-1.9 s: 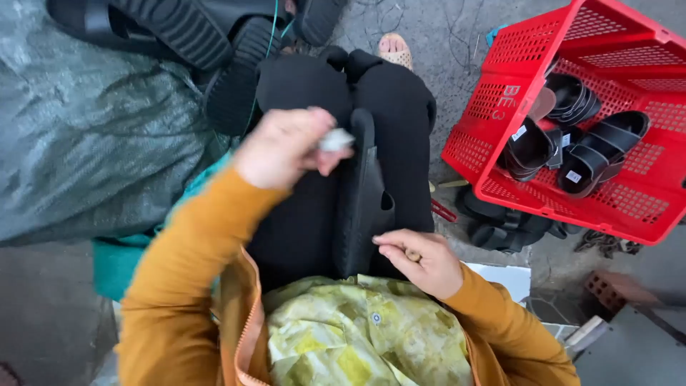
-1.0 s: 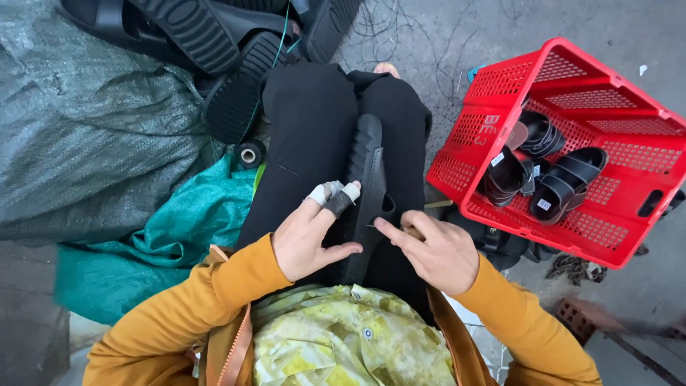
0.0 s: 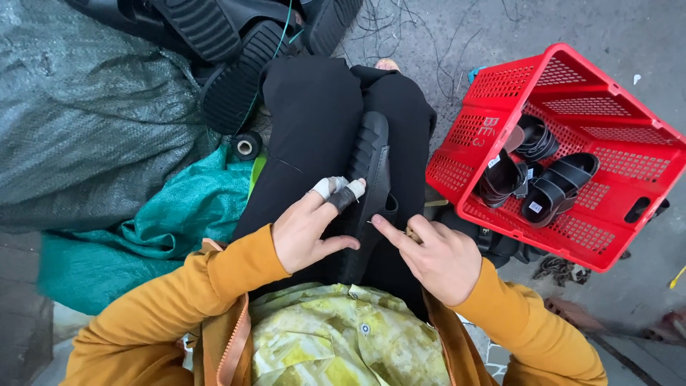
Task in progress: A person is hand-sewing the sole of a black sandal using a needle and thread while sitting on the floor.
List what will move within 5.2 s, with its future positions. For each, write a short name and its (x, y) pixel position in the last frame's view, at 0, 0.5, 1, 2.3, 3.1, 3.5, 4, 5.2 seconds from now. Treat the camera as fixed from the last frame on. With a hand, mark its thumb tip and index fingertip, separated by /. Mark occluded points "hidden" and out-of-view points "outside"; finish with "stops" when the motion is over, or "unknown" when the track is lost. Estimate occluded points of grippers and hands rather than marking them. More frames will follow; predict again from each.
sewing awl needle with wooden handle: (407, 231) (388, 228) (391, 233) (405, 233) (410, 227) (406, 247) (408, 228) (418, 255)
thin black thread: (292, 166) hidden hidden (306, 205) (390, 203) hidden hidden hidden
left hand: (364, 246)/(359, 186) (365, 254)/(356, 194) (350, 247)/(358, 244) (386, 240)/(376, 241) (350, 238)/(334, 226) (364, 83)/(366, 131) (364, 242)/(361, 179) (369, 244)/(381, 229)
right hand: (403, 235)/(373, 216) (376, 231)/(368, 213) (375, 239)/(375, 219) (409, 237)/(404, 223) (387, 252)/(409, 194) (392, 238)/(381, 227) (405, 234)/(377, 213) (421, 268)/(405, 247)

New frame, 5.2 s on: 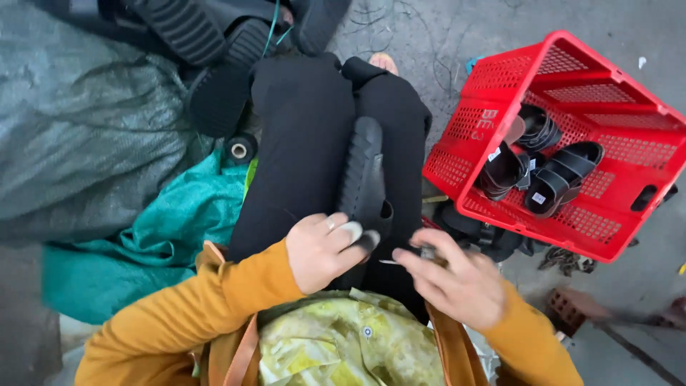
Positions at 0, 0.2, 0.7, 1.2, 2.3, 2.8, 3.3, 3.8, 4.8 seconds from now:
sewing awl needle with wooden handle: (416, 259) (394, 244) (406, 227) (435, 270) (404, 235) (390, 235) (437, 245) (421, 223) (503, 259)
thin black thread: hidden (285, 214) hidden hidden hidden hidden hidden (292, 213) (408, 219)
left hand: (364, 251)/(375, 236) (357, 260)/(345, 262) (358, 253)/(330, 219) (366, 130)/(373, 157) (360, 243)/(357, 190) (351, 278)/(341, 264) (369, 233)/(380, 220) (364, 239)/(360, 233) (358, 237)/(363, 236)
right hand: (419, 272)/(401, 252) (396, 253)/(385, 242) (383, 255)/(398, 197) (423, 259)/(409, 242) (399, 235)/(375, 213) (378, 241)/(377, 222) (439, 256)/(407, 235) (428, 236)/(420, 229) (489, 255)/(524, 237)

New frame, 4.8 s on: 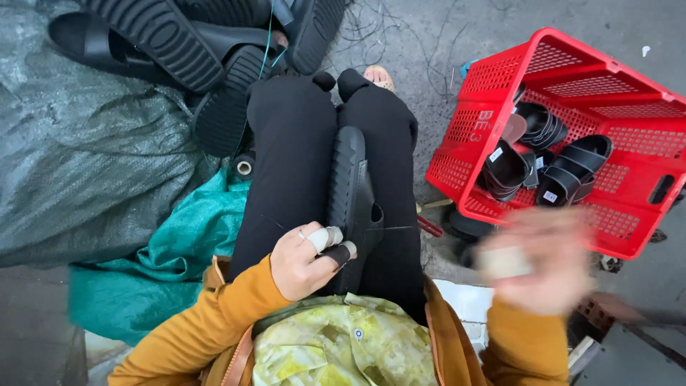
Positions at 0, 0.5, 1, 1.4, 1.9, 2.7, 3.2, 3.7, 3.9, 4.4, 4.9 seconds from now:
black slide sandal: (353, 209) (351, 217) (351, 217) (351, 218) (345, 225) (346, 206) (352, 213) (349, 209) (345, 203) (348, 207) (352, 211)
sewing awl needle with wooden handle: (495, 263) (401, 265) (391, 243) (395, 229) (364, 229) (445, 232) (434, 213) (428, 219) (410, 221) (382, 228) (518, 230)
thin black thread: (397, 227) (352, 206) (313, 187) hidden hidden hidden (380, 214) (377, 204) (376, 201) (363, 219) hidden
left hand: (348, 249)/(352, 248) (338, 247)/(336, 255) (281, 99)/(256, 84) (356, 255)/(338, 205) (352, 256)/(335, 210) (356, 245)/(361, 221) (346, 262)/(333, 261) (359, 244)/(348, 240) (377, 241)/(368, 237) (347, 266)/(326, 264) (339, 238)/(316, 208)
right hand: (482, 259)/(514, 240) (391, 261)/(382, 248) (392, 251)/(371, 229) (396, 236)/(363, 217) (362, 238)/(351, 220) (436, 250)/(405, 225) (430, 222)/(433, 213) (435, 222)/(434, 214) (408, 230)/(405, 218) (387, 230)/(382, 224) (569, 235)/(577, 213)

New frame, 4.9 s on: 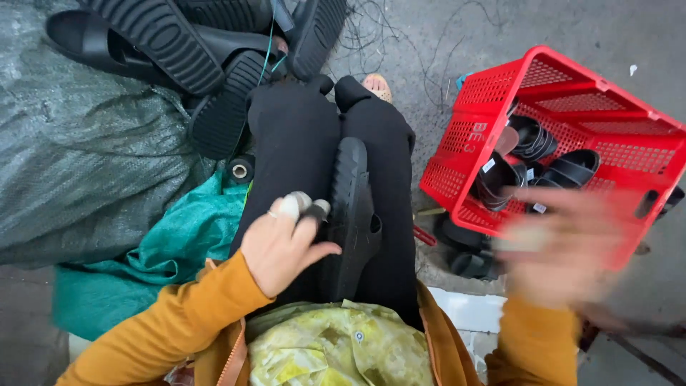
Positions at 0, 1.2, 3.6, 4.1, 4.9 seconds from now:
sewing awl needle with wooden handle: (517, 239) (397, 229) hidden (396, 252) (393, 225)
thin black thread: hidden (276, 190) (394, 216) (349, 203) (282, 182)
left hand: (338, 247)/(316, 217) (356, 253)/(336, 212) (348, 252)/(339, 217) (333, 165)/(348, 176) (353, 239)/(342, 198)
right hand: (568, 245)/(576, 224) (396, 236)/(365, 216) (581, 182)/(576, 163) (383, 240)/(371, 233) (391, 228)/(363, 210)

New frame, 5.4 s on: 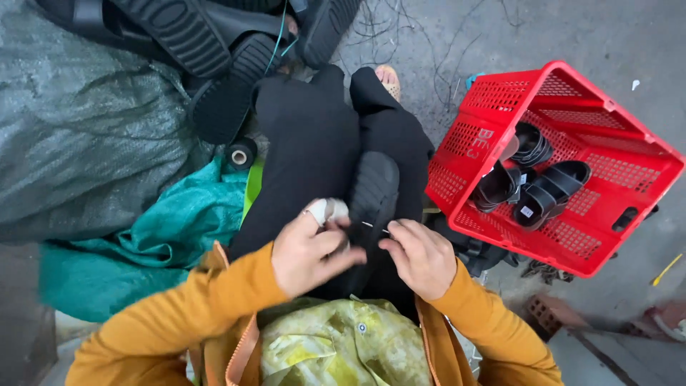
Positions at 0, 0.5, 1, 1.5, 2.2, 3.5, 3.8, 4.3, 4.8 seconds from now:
sewing awl needle with wooden handle: (389, 232) (427, 238) (492, 268) (412, 260) (407, 224) (410, 228) (410, 231) (384, 231) (425, 254)
thin black thread: (337, 194) (380, 213) (426, 233) (399, 227) hidden (327, 210) (292, 195) hidden hidden
left hand: (365, 256)/(349, 241) (371, 236)/(345, 239) (370, 258)/(361, 254) (364, 194)/(377, 202) (364, 232)/(353, 193) (322, 194)/(306, 181) (369, 234)/(362, 200) (350, 267)/(356, 260) (365, 242)/(381, 227)
right hand: (381, 239)/(388, 220) (423, 243)/(400, 225) (530, 271)/(516, 268) (401, 246)/(389, 241) (403, 224)/(377, 203) (413, 234)/(384, 213) (410, 233)/(383, 211) (379, 239)/(383, 222) (429, 257)/(406, 238)

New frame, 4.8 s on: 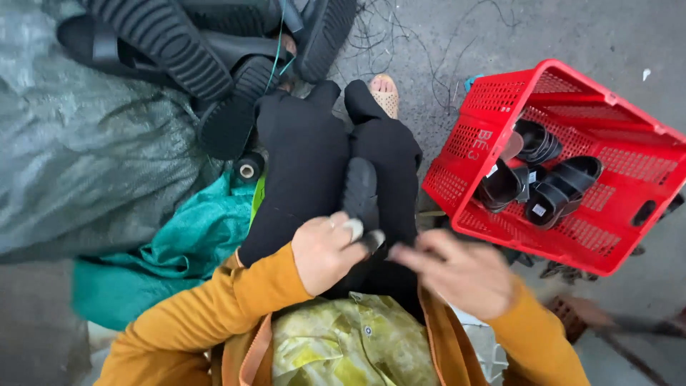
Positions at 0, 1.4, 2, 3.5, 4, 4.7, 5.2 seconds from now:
black slide sandal: (359, 212) (364, 219) (358, 226) (366, 221) (359, 227) (360, 217) (362, 216)
sewing awl needle with wooden handle: (427, 255) (475, 276) (409, 257) (388, 227) (402, 238) (401, 229) (393, 233)
left hand: (364, 246)/(379, 230) (358, 264)/(349, 251) (368, 140)/(371, 173) (359, 246)/(358, 241) (349, 235)/(342, 211) (362, 257)/(354, 256) (356, 231)/(341, 221)
right hand: (432, 258)/(406, 240) (506, 267)/(490, 248) (393, 249)/(381, 242) (382, 235)/(383, 217) (399, 242)/(368, 220) (400, 240)/(383, 224) (384, 245)/(387, 206)

